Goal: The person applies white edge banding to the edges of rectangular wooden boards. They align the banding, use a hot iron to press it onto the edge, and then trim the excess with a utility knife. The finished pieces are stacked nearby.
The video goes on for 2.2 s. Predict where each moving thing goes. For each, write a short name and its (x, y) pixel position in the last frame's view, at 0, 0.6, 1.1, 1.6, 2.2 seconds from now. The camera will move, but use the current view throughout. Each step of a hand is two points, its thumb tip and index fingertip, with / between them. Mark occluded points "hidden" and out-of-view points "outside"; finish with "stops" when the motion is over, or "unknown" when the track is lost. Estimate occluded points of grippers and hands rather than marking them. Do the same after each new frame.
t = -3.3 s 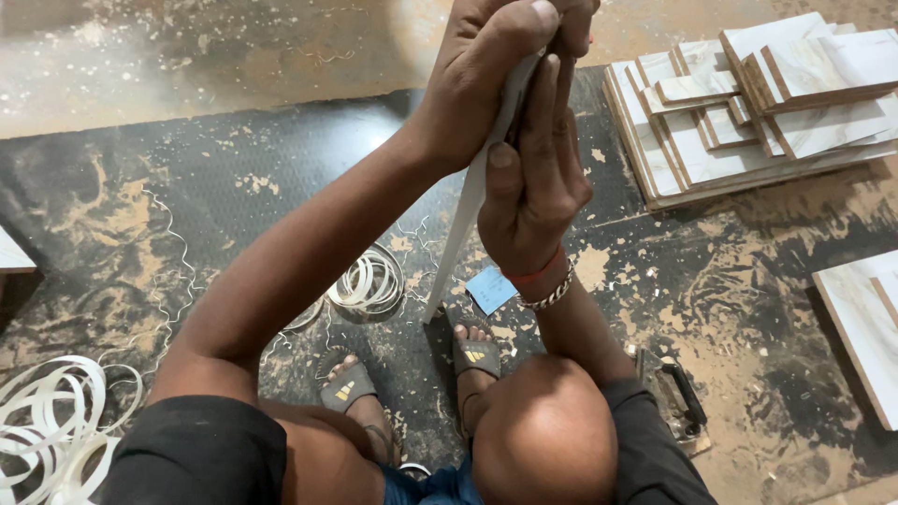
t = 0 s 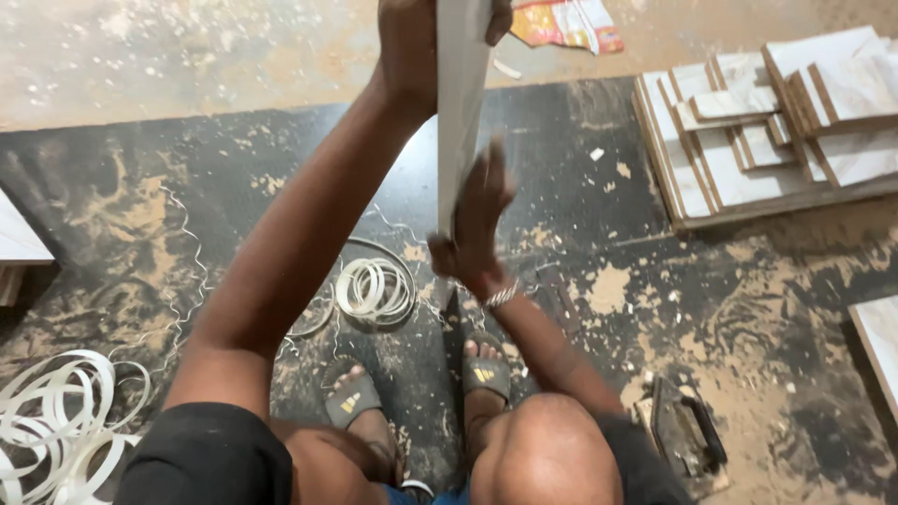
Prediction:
long narrow white marble-patterned board: (459, 126) (457, 179) (455, 224) (454, 230) (445, 225)
small blue sandpaper piece: hidden hidden (467, 70) (449, 57) (419, 89)
left hand: outside/(494, 16) outside/(496, 3) (511, 35)/(565, 52) (509, 28)/(541, 51) outside
right hand: (436, 227)/(486, 150) (435, 119)/(518, 18) (444, 144)/(527, 60) (412, 103)/outside (410, 161)/(472, 65)

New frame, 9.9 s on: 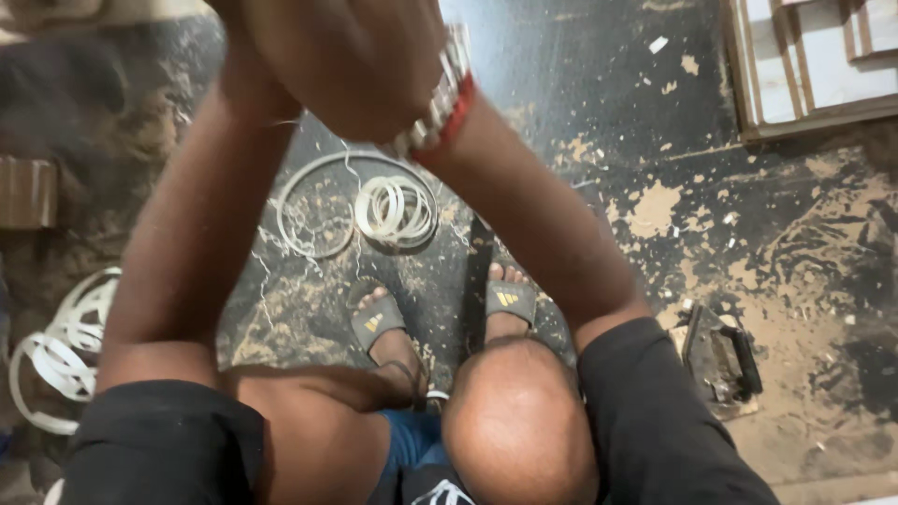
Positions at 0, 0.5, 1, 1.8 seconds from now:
long narrow white marble-patterned board: hidden hidden (442, 116) outside

